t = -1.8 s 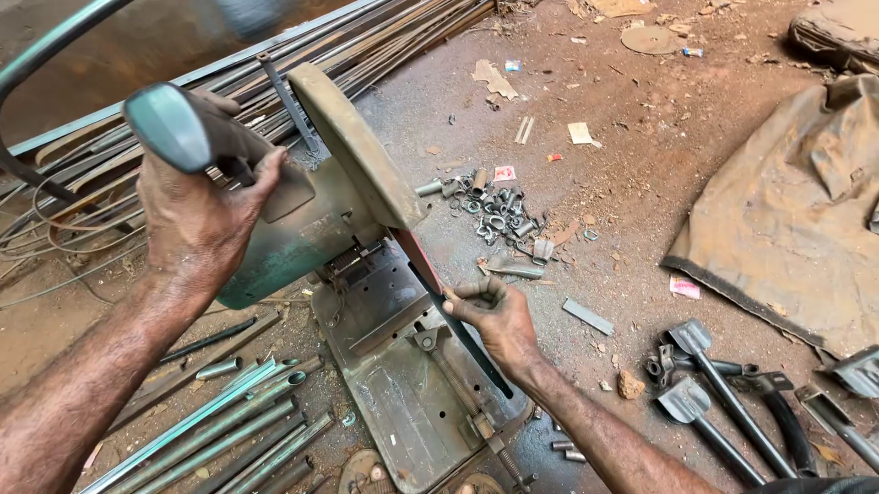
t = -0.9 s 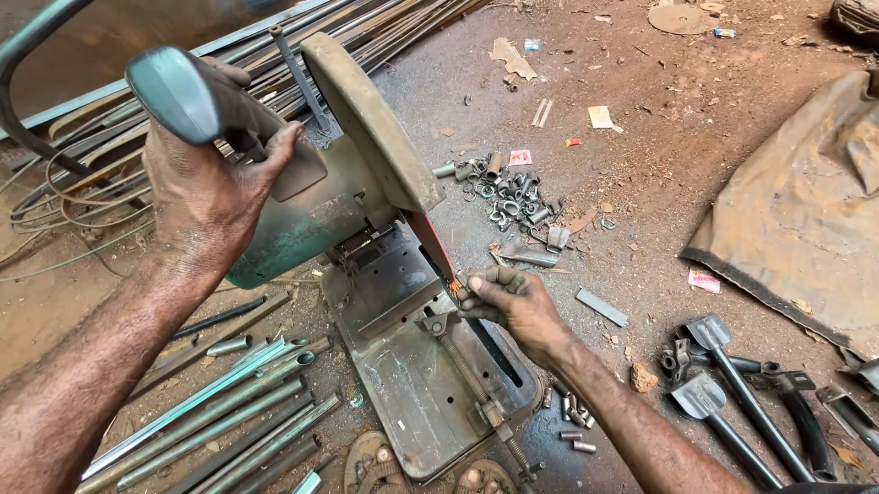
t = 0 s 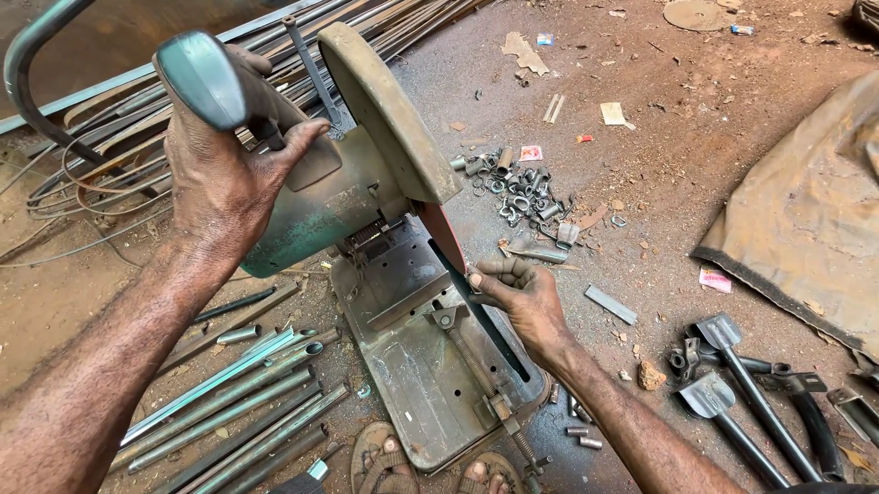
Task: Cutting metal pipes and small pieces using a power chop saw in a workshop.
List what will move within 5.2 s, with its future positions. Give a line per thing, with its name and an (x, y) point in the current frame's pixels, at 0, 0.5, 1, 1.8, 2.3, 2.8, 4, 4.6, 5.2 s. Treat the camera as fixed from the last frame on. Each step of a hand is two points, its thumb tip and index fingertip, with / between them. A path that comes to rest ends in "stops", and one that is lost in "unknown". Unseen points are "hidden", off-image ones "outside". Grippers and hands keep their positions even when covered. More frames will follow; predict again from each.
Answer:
short metal tube piece: (471, 272) (467, 271) (472, 269) (466, 270) (470, 270) (484, 265) (467, 261) (464, 254) (476, 248)
left hand: (321, 125)/(255, 65) (311, 127)/(272, 97) (312, 139)/(244, 73) (308, 136)/(246, 72) (303, 128)/(238, 74) (310, 132)/(248, 73) (321, 134)/(251, 72) (312, 137)/(260, 78) (319, 131)/(260, 72)
right hand: (476, 279)/(479, 272) (470, 282)/(475, 275) (482, 271)/(477, 273) (473, 279)/(479, 269) (485, 269)/(478, 275) (501, 264)/(480, 252) (477, 259)/(474, 251) (470, 258)/(469, 252) (486, 255)/(482, 247)

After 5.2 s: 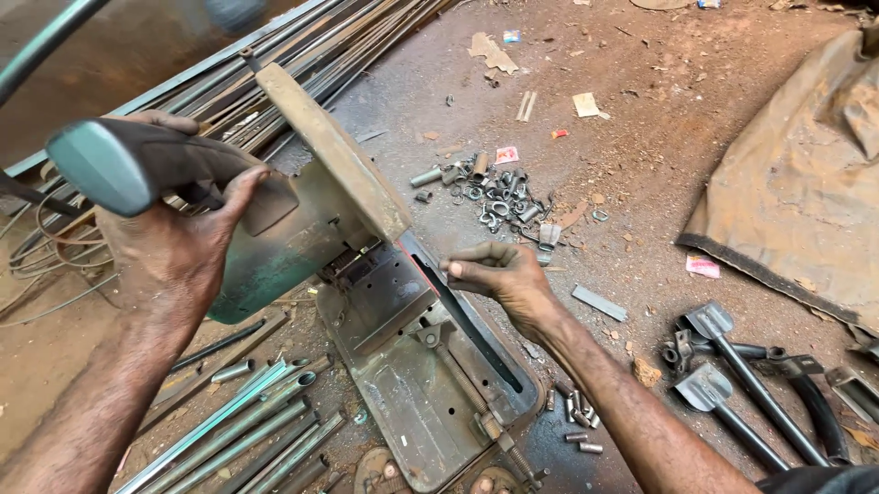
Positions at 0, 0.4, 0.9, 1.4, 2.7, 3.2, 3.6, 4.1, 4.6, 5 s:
green chop saw: (336, 233) (328, 236) (325, 237) (325, 239) stops
short metal tube piece: (445, 266) (439, 286) (442, 291) (452, 293) (438, 292) (439, 293) (443, 289) (442, 283) (445, 283) (441, 293)
left hand: (252, 175)/(174, 127) (248, 181)/(171, 126) (248, 180)/(193, 141) (249, 179)/(172, 129) (244, 179)/(197, 154) (241, 182)/(162, 132) (246, 177)/(200, 159) (231, 178)/(209, 173) (241, 179)/(212, 179) (238, 180)/(196, 167)
right hand: (455, 272)/(452, 264) (445, 301)/(446, 285) (450, 299)/(448, 292) (466, 288)/(459, 284) (446, 305)/(445, 294) (458, 293)/(451, 290) (455, 293)/(453, 283) (456, 286)/(451, 291) (463, 282)/(455, 280) (452, 294)/(449, 295)

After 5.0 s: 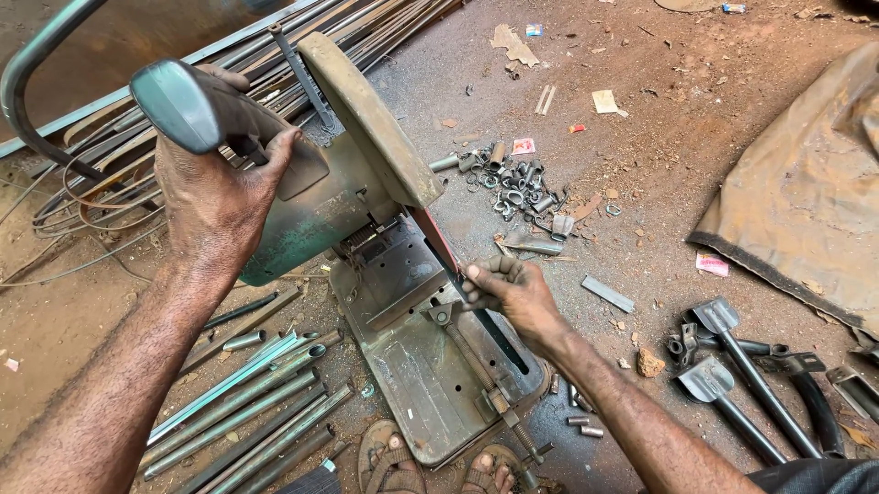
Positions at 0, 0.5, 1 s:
left hand: (293, 138)/(258, 122) (288, 140)/(258, 116) (289, 139)/(242, 96)

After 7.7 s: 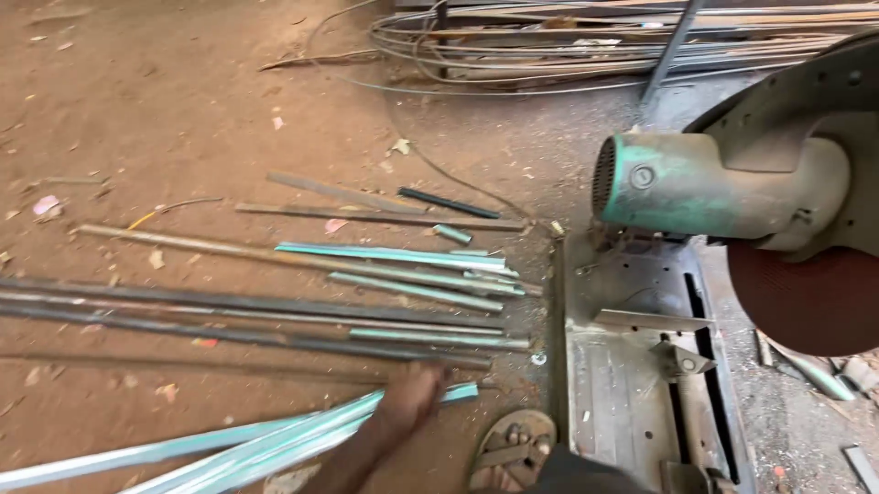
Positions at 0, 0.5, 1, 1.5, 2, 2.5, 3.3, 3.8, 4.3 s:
green chop saw: (749, 226) (749, 226) (749, 226) (749, 226) (783, 233) (806, 234) stops
long shiny metal channel strip: (390, 255) (390, 254) outside hidden outside outside outside outside outside
left hand: (443, 383)/(445, 383) (424, 266)/(444, 249) (719, 268)/(762, 207) unknown

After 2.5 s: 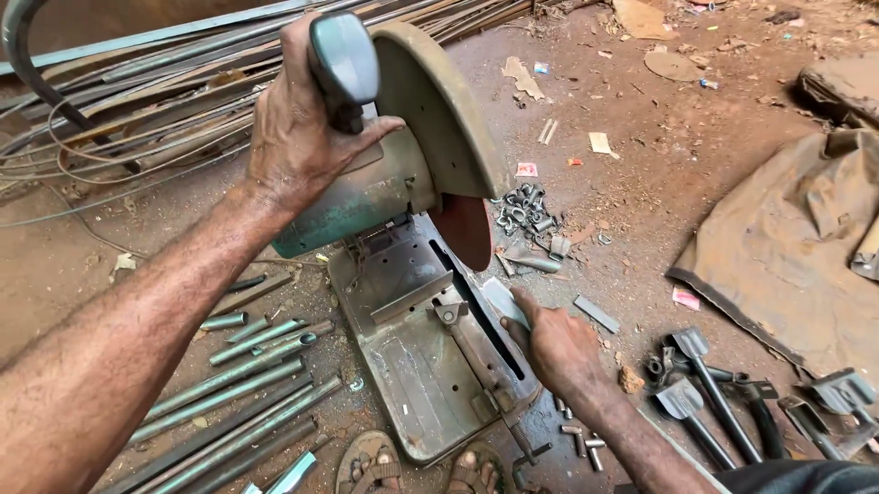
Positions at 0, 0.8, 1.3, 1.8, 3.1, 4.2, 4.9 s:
long shiny metal channel strip: (639, 419) (681, 408) (685, 409) (687, 412) (687, 411) (681, 409) (696, 412)
left hand: (402, 130)/(325, 29) (399, 126)/(300, 13) (402, 127)/(321, 26) (404, 128)/(339, 39) (399, 126)/(337, 29) (399, 122)/(332, 28) (398, 127)/(327, 24)
right hand: (508, 324)/(518, 291) (517, 311)/(528, 287) (518, 312)/(526, 288) (517, 312)/(525, 287) (512, 317)/(522, 293) (509, 318)/(516, 292) (524, 310)/(535, 284)

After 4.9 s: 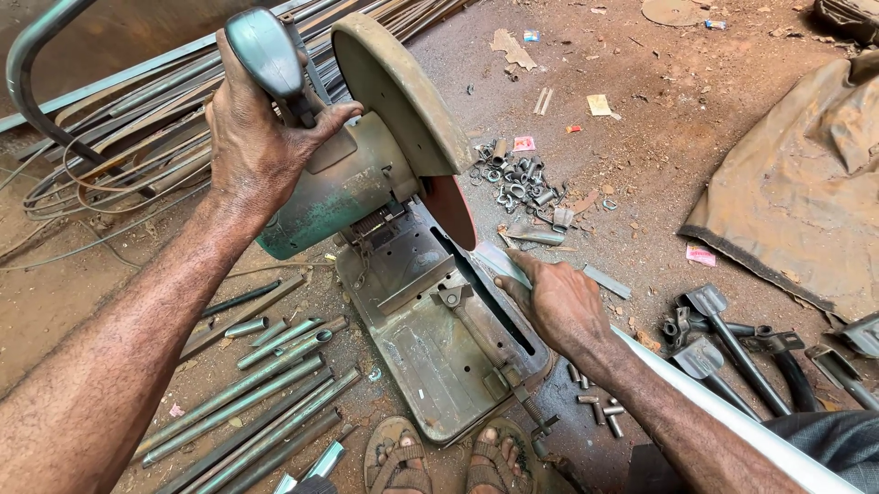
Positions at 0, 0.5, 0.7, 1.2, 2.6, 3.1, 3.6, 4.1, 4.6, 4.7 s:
long shiny metal channel strip: (657, 365) (651, 358) (653, 356) (659, 368) (691, 382) (692, 378) stops
left hand: (341, 116)/(242, 26) (345, 112)/(266, 36) (351, 118)/(259, 31) (349, 114)/(277, 38) (349, 121)/(258, 31) (352, 120)/(260, 37) (345, 123)/(253, 32) stops
right hand: (500, 282)/(513, 255) (507, 273)/(519, 248) (507, 274)/(519, 247) (497, 274)/(509, 263) (508, 270)/(510, 277) (507, 258)/(508, 264) (505, 260)/(507, 267) (498, 269)/(502, 274) (504, 260)/(506, 266) (504, 261)/(507, 267)

